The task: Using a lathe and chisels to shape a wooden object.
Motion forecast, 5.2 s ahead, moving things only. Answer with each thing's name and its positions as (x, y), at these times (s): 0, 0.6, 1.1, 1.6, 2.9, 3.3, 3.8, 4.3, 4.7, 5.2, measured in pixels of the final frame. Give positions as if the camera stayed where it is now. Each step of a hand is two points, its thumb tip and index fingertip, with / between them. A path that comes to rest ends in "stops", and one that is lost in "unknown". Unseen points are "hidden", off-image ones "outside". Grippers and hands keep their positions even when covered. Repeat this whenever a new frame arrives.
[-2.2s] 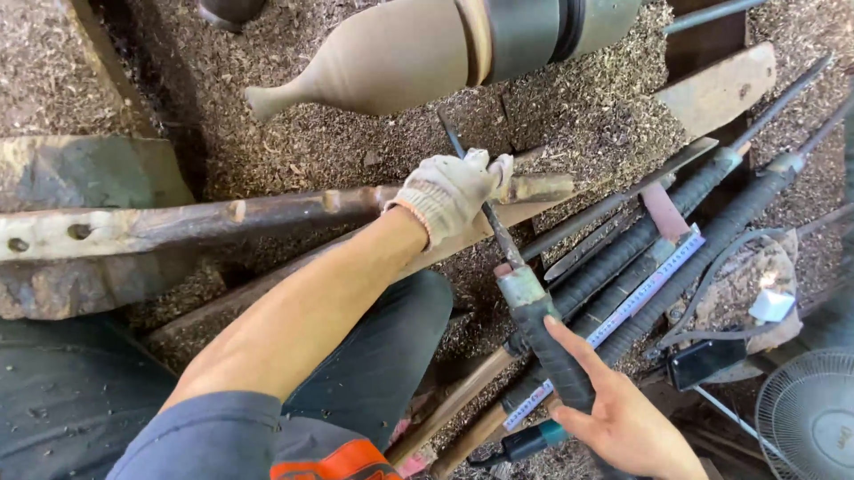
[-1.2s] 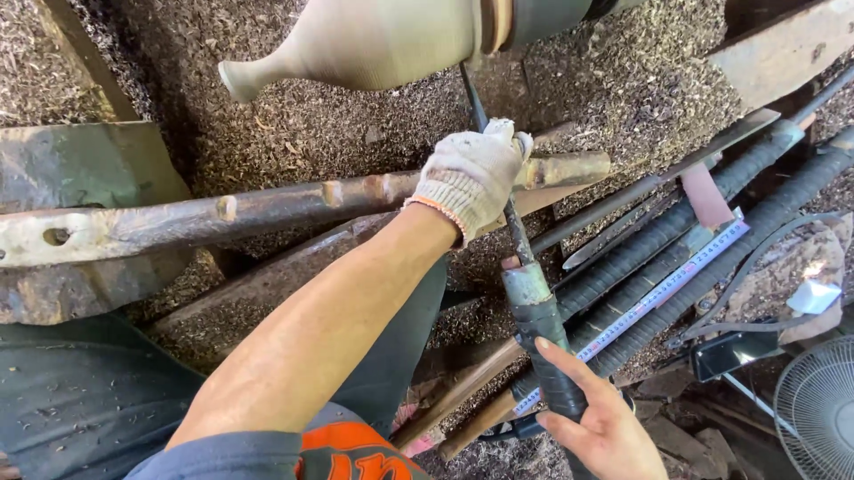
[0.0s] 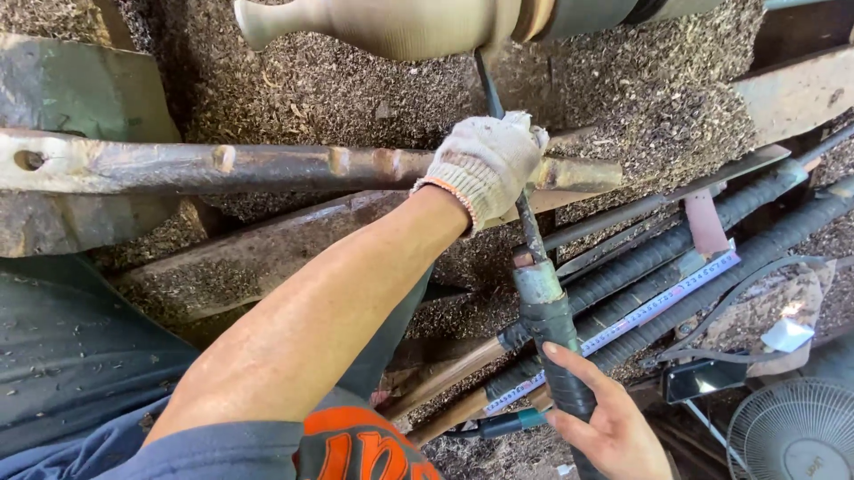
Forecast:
long chisel with black-wrapped handle: (538, 285) (522, 282) (561, 274) (557, 270) (535, 280) (560, 354) (581, 366) (572, 319) (557, 297) (553, 274)
notched metal tool rest bar: (271, 167) (271, 167) (271, 167) (271, 167) (271, 167) (271, 167) (271, 167) (244, 196) (218, 184) (218, 184)
left hand: (495, 197)/(513, 159) (537, 165)/(514, 142) (508, 166)/(509, 154) (511, 169)/(514, 150) (522, 158)/(524, 137) (588, 202)/(603, 172) (550, 117)/outside (274, 192)/(271, 166) (436, 183)/(491, 124) (498, 189)/(496, 139)
right hand: (551, 419)/(549, 349) (516, 410)/(527, 347) (611, 412)/(586, 336) (595, 412)/(584, 342) (531, 414)/(538, 352) outside/(575, 397) outside/(602, 410) (602, 445)/(617, 346) (604, 447)/(608, 329) (601, 420)/(586, 328)

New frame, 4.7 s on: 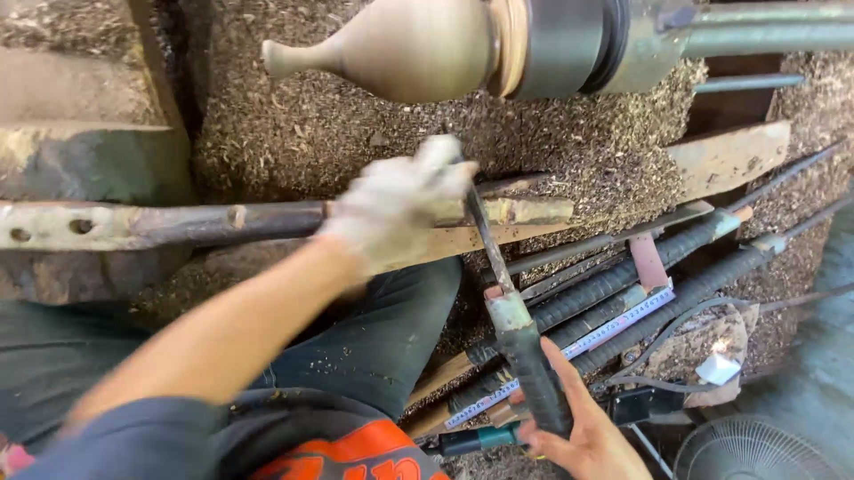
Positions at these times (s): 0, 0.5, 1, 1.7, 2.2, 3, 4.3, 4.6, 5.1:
long chisel with black-wrapped handle: (508, 313) (505, 293) (492, 294) (472, 301) (461, 302) (529, 289) (486, 297) (497, 313) (537, 292)
left hand: (412, 213)/(460, 169) (463, 220)/(465, 178) (459, 218)/(463, 174) (449, 222)/(462, 182) (446, 219)/(460, 185) (486, 221)/(485, 184) (471, 218)/(491, 184) (463, 215)/(508, 156) (487, 201)/(497, 155)
right hand: (538, 441)/(548, 342) (537, 418)/(530, 341) (513, 418)/(515, 347) (473, 425)/(484, 361) (450, 421)/(466, 359) (561, 406)/(552, 341) (477, 416)/(489, 357) (499, 430)/(536, 345) (571, 419)/(564, 343)

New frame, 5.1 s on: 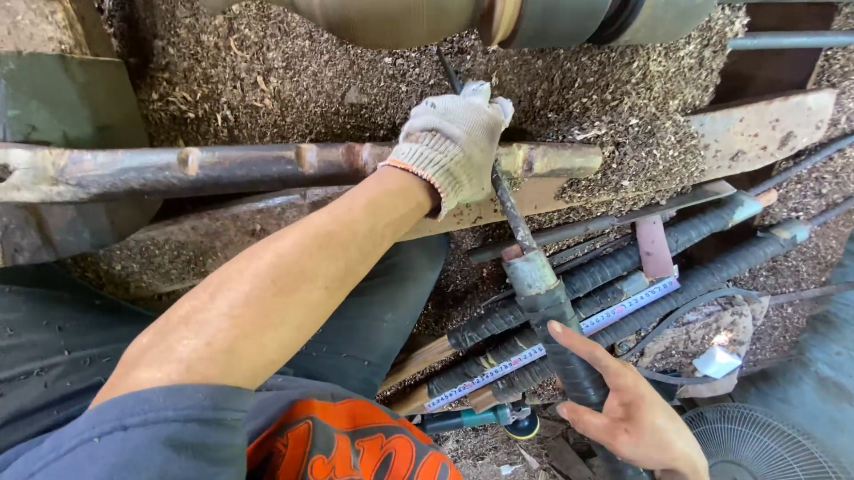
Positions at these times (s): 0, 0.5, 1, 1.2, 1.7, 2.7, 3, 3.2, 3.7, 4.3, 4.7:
long chisel with black-wrapped handle: (531, 275) (525, 275) (512, 278) (505, 279) (532, 272) (515, 274) (558, 258) (566, 248) (549, 260) (532, 264) (520, 268)
left hand: (476, 174)/(488, 122) (475, 173)/(483, 122) (471, 175)/(490, 125) (469, 165)/(490, 124) (482, 177)/(489, 126) (473, 176)/(497, 119) (496, 161)/(495, 123) (497, 159)/(489, 126) (488, 170)/(486, 128) (487, 167)/(490, 119) (481, 167)/(486, 121)
right hand: (566, 410)/(559, 330) (549, 412)/(546, 336) (523, 412)/(527, 343) (510, 411)/(518, 342) (552, 412)/(550, 336) (526, 406)/(533, 336) (601, 390)/(586, 318) (625, 378)/(603, 308) (590, 391)/(577, 323) (554, 394)/(554, 331) (537, 398)/(539, 333)

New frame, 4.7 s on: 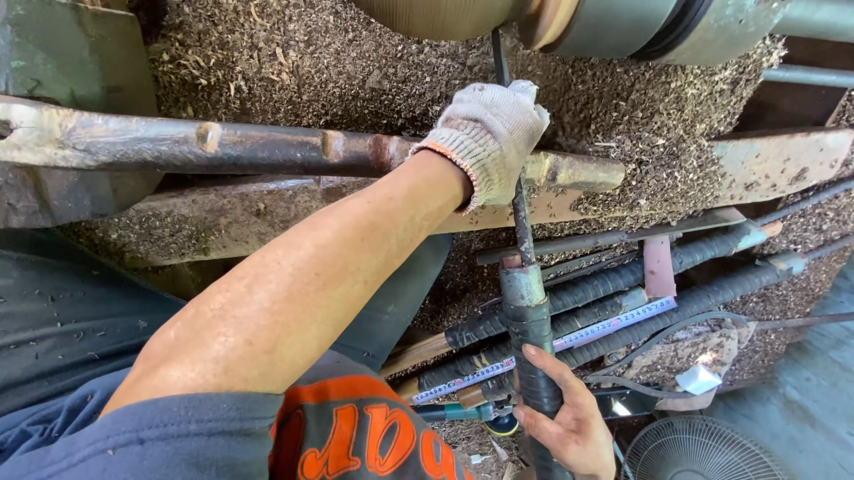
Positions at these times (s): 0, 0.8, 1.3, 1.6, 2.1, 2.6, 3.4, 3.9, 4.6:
left hand: (499, 182)/(511, 135) (495, 175)/(510, 130) (495, 189)/(514, 130) (497, 189)/(515, 129) (491, 181)/(517, 129) (492, 182)/(518, 130) (496, 185)/(519, 123) stops
right hand: (518, 415)/(529, 351) (499, 417)/(515, 352) (517, 418)/(528, 354) (511, 417)/(522, 354) (494, 416)/(508, 353) (502, 412)/(516, 351) (506, 413)/(520, 349) (491, 413)/(506, 349) (512, 414)/(523, 350)

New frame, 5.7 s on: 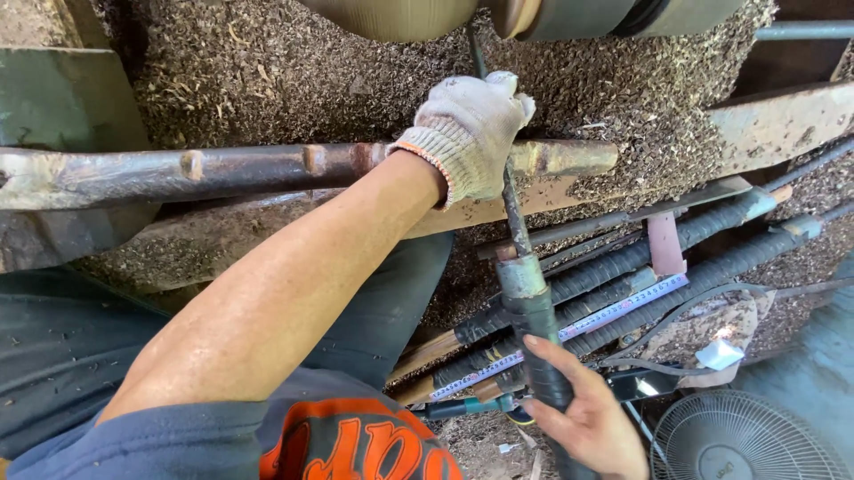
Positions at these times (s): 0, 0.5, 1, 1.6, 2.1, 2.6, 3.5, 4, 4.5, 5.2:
long chisel with black-wrapped handle: (522, 279) (558, 269) (547, 275) (537, 278) (531, 280) (527, 281) (525, 282) (516, 282) (513, 332) (518, 325)
left hand: (488, 181)/(504, 123) (497, 171)/(491, 138) (497, 178)/(490, 138) (499, 182)/(494, 137) (496, 183)/(499, 133) (490, 184)/(497, 131) (492, 177)/(501, 127) (491, 177)/(515, 127) (505, 45)/outside (505, 60)/outside
right hand: (531, 406)/(536, 339) (602, 401)/(584, 327) (578, 409)/(568, 343) (558, 409)/(554, 347) (542, 410)/(544, 347) (538, 408)/(539, 345) (533, 408)/(536, 345) (517, 412)/(525, 347) (519, 442)/(526, 394) (511, 441)/(529, 384)

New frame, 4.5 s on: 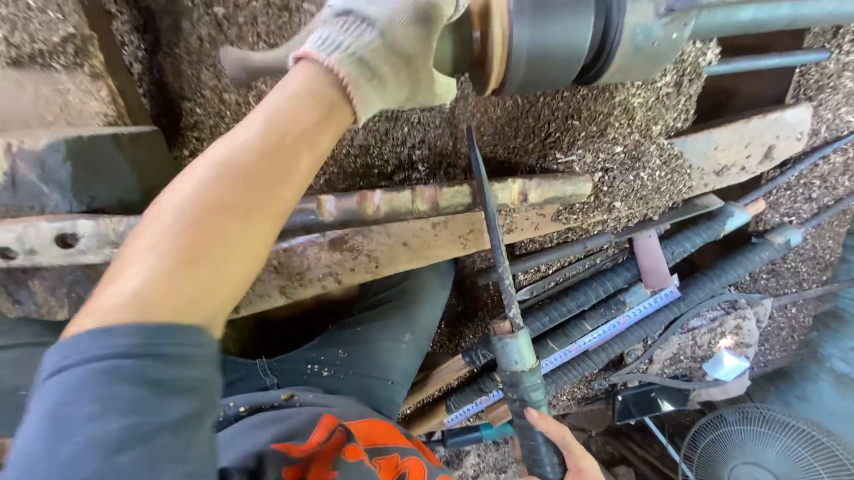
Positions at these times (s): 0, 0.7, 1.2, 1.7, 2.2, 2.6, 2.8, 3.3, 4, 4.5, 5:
long chisel with black-wrapped handle: (514, 351) (516, 343) (522, 325) (487, 313) (504, 300) (506, 296) (501, 299) (487, 302) (511, 291) (492, 296) (479, 304)
notched metal tool rest bar: (274, 221) (274, 221) (288, 214) (236, 230) stops
left hand: (444, 86)/(451, 15) (449, 99)/outside (429, 227)/(397, 161) (430, 206)/(463, 176) (459, 216)/(465, 180) (459, 213)/(456, 188) (458, 218)/(458, 189) (454, 218)/(461, 186) (456, 216)/(451, 192) (453, 226)/(453, 190) (446, 229)/(454, 192)
right hand: (531, 465)/(534, 414) (521, 464)/(533, 402) (535, 450)/(559, 355) (507, 444)/(516, 357) (540, 425)/(528, 351) (548, 421)/(535, 350) (533, 424)/(527, 353) (508, 426)/(512, 357) (558, 416)/(547, 340) (520, 422)/(521, 350) (494, 427)/(501, 358)

